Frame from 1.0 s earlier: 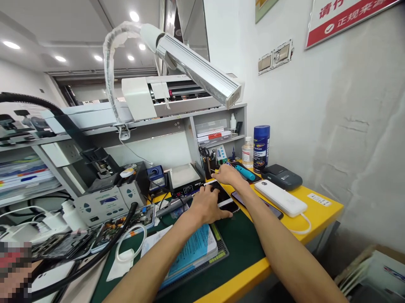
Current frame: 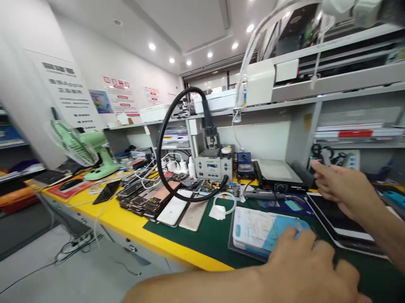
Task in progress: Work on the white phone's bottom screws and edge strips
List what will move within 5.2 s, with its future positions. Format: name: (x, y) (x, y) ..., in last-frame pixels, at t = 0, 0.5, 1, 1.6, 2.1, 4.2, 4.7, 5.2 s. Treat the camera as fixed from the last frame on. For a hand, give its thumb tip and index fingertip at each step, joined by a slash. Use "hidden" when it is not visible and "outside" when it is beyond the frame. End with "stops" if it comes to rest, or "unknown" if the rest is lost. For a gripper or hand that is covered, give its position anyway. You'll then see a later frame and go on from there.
large white phone with white back: (175, 208) (175, 208) (176, 206) (173, 203) (174, 196) hidden hidden (257, 222)
metal tweezers: hidden (285, 191) (276, 194) (282, 191) (277, 193) hidden hidden (282, 187)
left hand: (374, 302)/(338, 268) (164, 219)/(174, 209) (170, 225)/(179, 219) (155, 220)/(165, 212) (148, 202)/(150, 196) (176, 224)/(179, 216) (178, 223)/(177, 215) (176, 223)/(176, 209)

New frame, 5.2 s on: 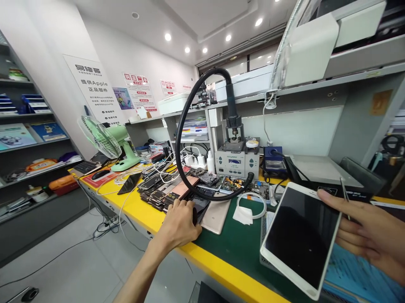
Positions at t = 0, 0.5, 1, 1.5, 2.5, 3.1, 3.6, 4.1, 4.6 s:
large white phone with white back: (302, 237) (302, 238) (301, 237) (301, 237) (307, 232) (303, 231) (302, 230) (303, 231) (298, 218)
white phone with pale gold back: (216, 215) (216, 215) (216, 215) (216, 215) (218, 219) (222, 218) (221, 213) (226, 211) (210, 214)
left hand: (195, 224)/(195, 208) (198, 224)/(196, 204) (208, 236)/(212, 218) (226, 251)/(222, 226) (214, 221)/(221, 214) (225, 215)/(222, 197) (233, 206)/(225, 198) (244, 205)/(228, 203) (222, 207)/(204, 202)
right hand: (317, 194)/(345, 221) (318, 192)/(341, 219) (316, 194)/(335, 215) (316, 195)/(334, 218) (319, 190)/(339, 214) (318, 191)/(334, 214) (316, 190)/(338, 214) (316, 190)/(328, 211) (323, 191)/(339, 215)

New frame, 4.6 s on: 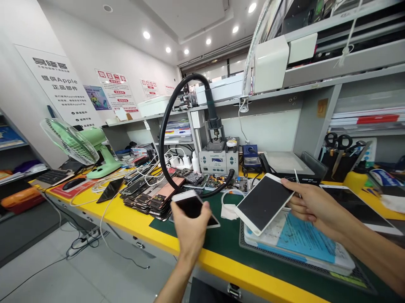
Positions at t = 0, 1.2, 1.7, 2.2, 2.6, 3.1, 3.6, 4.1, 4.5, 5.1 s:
large white phone with white back: (265, 203) (208, 229) (198, 216) stops
white phone with pale gold back: (196, 210) hidden hidden hidden outside outside outside outside outside outside
metal tweezers: (297, 179) (211, 266) (197, 269) (195, 271) (206, 286) (220, 272) (224, 299) (228, 300) (228, 302) outside
right hand: (282, 179)/(293, 197) (195, 240)/(203, 249) (191, 243)/(189, 246) (174, 245)/(171, 253) (174, 295)/outside (191, 285)/(187, 291) (198, 272)/(199, 293) (201, 269)/(199, 298) (199, 271)/(206, 283) (192, 273)/(203, 276)

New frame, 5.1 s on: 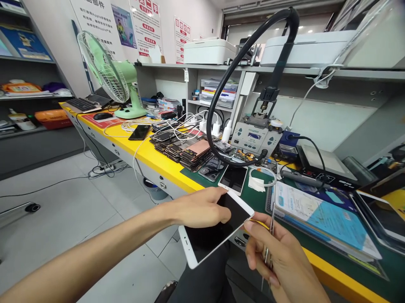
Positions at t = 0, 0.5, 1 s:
metal tweezers: (268, 246) (261, 247) (256, 249)
right hand: (245, 215)/(245, 221) (237, 218)/(243, 225) (235, 218)/(240, 225)

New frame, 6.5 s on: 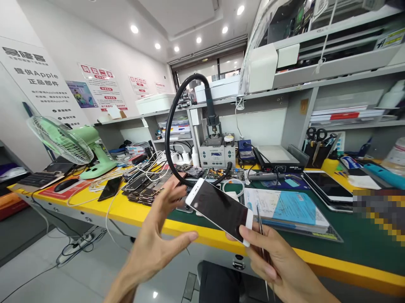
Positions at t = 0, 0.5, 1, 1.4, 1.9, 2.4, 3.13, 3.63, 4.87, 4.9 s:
white phone with pale gold back: (219, 210) (209, 224) (197, 221) (198, 220) (198, 222) (197, 220) (202, 221) stops
metal tweezers: (263, 248) (246, 248) (262, 250) (245, 257) (240, 264) (237, 282) (246, 239) (269, 223) (331, 236) (331, 236)
left hand: (194, 227)/(175, 181) (212, 252)/(220, 212) (190, 228)/(204, 210) (198, 225)/(205, 209) (199, 228)/(205, 212) (202, 225)/(204, 210) (192, 210)/(207, 215) (192, 209)/(212, 215) (190, 211)/(210, 214) (190, 212)/(209, 214)
right hand: (238, 224)/(245, 241) (224, 243)/(230, 262) (229, 249)/(233, 236) (216, 258)/(214, 235) (216, 259)/(213, 253) (223, 260)/(218, 257) (222, 230)/(225, 242) (248, 219)/(234, 226) (298, 222)/(301, 240) (300, 221)/(302, 239)

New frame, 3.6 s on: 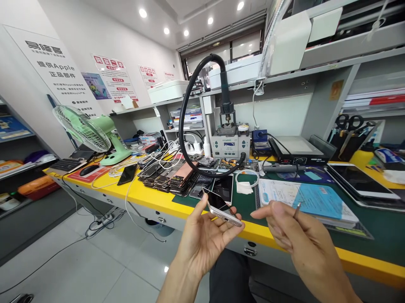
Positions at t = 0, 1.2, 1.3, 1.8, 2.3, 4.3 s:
white phone with pale gold back: (221, 207) (219, 207) (218, 206) (216, 205) (239, 187) hidden
metal tweezers: (296, 212) (369, 231) (369, 231) (344, 228) (404, 207) hidden
left hand: (209, 195)/(229, 202) (207, 197)/(226, 201) (207, 198)/(226, 201) (210, 200)/(223, 196) (235, 181)/(241, 173) unknown
right hand: (272, 207)/(254, 213) (327, 214)/(328, 233) (330, 213)/(329, 232) (318, 211)/(330, 236) (368, 186)/(403, 220) (327, 132)/(332, 129)

